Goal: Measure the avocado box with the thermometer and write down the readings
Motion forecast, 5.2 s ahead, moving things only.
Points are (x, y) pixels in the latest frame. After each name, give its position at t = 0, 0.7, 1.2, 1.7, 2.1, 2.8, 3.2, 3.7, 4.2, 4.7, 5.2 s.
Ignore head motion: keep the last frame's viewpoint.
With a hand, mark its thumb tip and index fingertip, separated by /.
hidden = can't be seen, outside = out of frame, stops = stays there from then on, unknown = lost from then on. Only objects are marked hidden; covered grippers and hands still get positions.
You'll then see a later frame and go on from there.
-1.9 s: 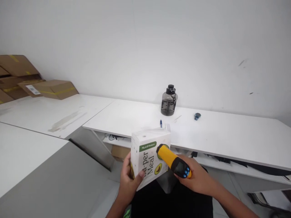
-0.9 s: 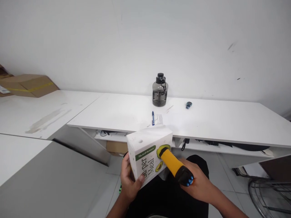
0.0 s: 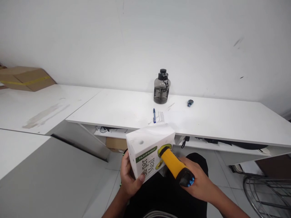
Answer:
white avocado meal box: (150, 152) (116, 111) (122, 105) (121, 106) (123, 107) (124, 108) (123, 108) stops
yellow infrared thermometer: (177, 168) (185, 144) (182, 139) (174, 141) (142, 116) (140, 113) (138, 115) stops
blue pen: (154, 116) (154, 116) (154, 116) (154, 116) (154, 116) (154, 116) (154, 121) (162, 113) (174, 117) stops
left hand: (142, 173)/(130, 150) (125, 119)/(108, 115) (131, 116)/(114, 113) (131, 118)/(114, 113) (131, 118)/(115, 115) (130, 119)/(116, 115) (131, 119)/(115, 115) (130, 119)/(114, 116) stops
right hand: (180, 179)/(177, 172) (184, 152)/(178, 151) (179, 146)/(174, 146) (169, 149)/(168, 143) (140, 122)/(146, 113) (133, 114)/(138, 114) (145, 108)/(151, 110) (160, 111)/(161, 109) (166, 114)/(167, 121) (164, 117)/(169, 122) (165, 117)/(167, 123)

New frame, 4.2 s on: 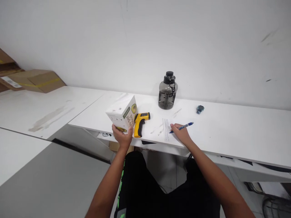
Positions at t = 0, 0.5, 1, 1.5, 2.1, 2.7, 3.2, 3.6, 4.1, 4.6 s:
blue pen: (182, 127) (180, 128) (180, 128) (181, 128) (181, 128) (183, 127) (169, 127) (167, 123) (167, 124) (165, 127)
left hand: (131, 128)/(113, 124) (131, 128)/(113, 124) (132, 128)/(114, 124) (131, 128)/(113, 125) (131, 128)/(114, 125) (131, 128)/(114, 124) (131, 127)/(114, 123) (133, 132)/(114, 122) (137, 138)/(113, 124) (136, 136)/(115, 124)
right hand: (172, 124)/(173, 132) (170, 127)/(175, 134) (170, 127)/(173, 134) (171, 127)/(173, 134) (171, 126)/(174, 133) (174, 121)/(171, 126) (175, 124)/(175, 117) (176, 124)/(174, 118) stops

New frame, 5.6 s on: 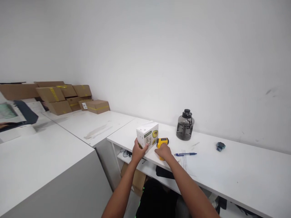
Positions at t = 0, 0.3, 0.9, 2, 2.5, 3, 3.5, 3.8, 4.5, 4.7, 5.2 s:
white avocado meal box: (147, 137) (146, 136) (172, 201) (179, 208) (179, 207) (187, 205) (185, 201) (184, 201) (183, 200) (169, 181) (142, 136)
yellow infrared thermometer: (162, 144) (159, 148) outside outside outside outside outside outside outside outside (212, 207)
left hand: (148, 143)/(140, 137) (145, 141)/(142, 140) (159, 211)/(157, 191) outside/(161, 193) outside/(159, 196) outside/(164, 191) outside/(167, 190) outside/(167, 192) (168, 217)/(165, 190) (161, 194)/(155, 178) (147, 145)/(136, 140)
right hand: (157, 150)/(159, 148) (159, 155)/(161, 146) outside outside outside outside outside outside outside outside (211, 217)/(205, 207)

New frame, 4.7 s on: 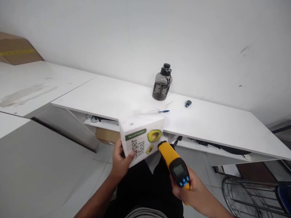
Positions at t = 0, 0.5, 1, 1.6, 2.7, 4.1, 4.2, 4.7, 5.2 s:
white avocado meal box: (141, 138) (107, 100) (110, 97) stops
yellow infrared thermometer: (175, 165) (176, 148) (171, 142) (170, 143) (164, 144) (159, 141) (158, 141) (153, 116) (136, 103)
left hand: (133, 150)/(127, 139) (115, 109)/(98, 105) (116, 108)/(102, 103) (117, 108)/(102, 104) (117, 109)/(102, 103) stops
right hand: (171, 189)/(168, 175) (175, 156)/(171, 150) (169, 149)/(166, 141) (168, 149)/(165, 139) (162, 151)/(161, 141) (158, 149)/(157, 138) (158, 150)/(157, 138) (146, 124)/(157, 114) (131, 105)/(141, 102)

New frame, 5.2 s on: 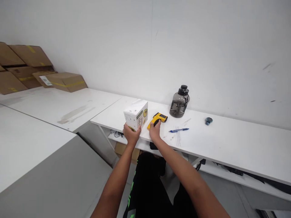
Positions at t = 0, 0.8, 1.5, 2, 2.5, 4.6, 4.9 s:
blue pen: (179, 130) (179, 130) (179, 130) (179, 130) (183, 122) (195, 135) (194, 135)
right hand: (153, 122)/(161, 118) (148, 125)/(153, 118) (148, 122)/(152, 117) (160, 121)/(159, 117) (186, 127)/(184, 127) (184, 133)/(189, 139) (184, 133)/(189, 139)

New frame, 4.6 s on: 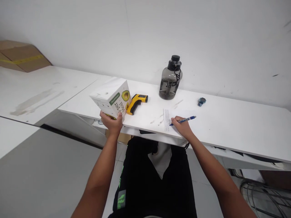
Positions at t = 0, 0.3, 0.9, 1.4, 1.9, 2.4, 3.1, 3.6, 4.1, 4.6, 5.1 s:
blue pen: (183, 121) (183, 121) (183, 121) (185, 120) (185, 120) (176, 119) (173, 110) (172, 112) stops
left hand: (121, 113)/(104, 108) (120, 113)/(104, 108) (120, 113)/(104, 108) (121, 113)/(104, 108) (121, 113)/(104, 108) (121, 113)/(104, 108) (121, 112)/(104, 107) (124, 118)/(99, 107) (123, 118)/(101, 115) (122, 112)/(107, 108) (122, 112)/(107, 109)
right hand: (172, 119)/(177, 125) (172, 119)/(177, 125) (172, 119)/(177, 125) (175, 115)/(174, 122) (174, 115)/(174, 122) (175, 116)/(177, 109) (180, 114)/(179, 111) (181, 114)/(186, 108) (181, 114)/(184, 109) (154, 105)/(155, 104) (130, 109)/(140, 97)

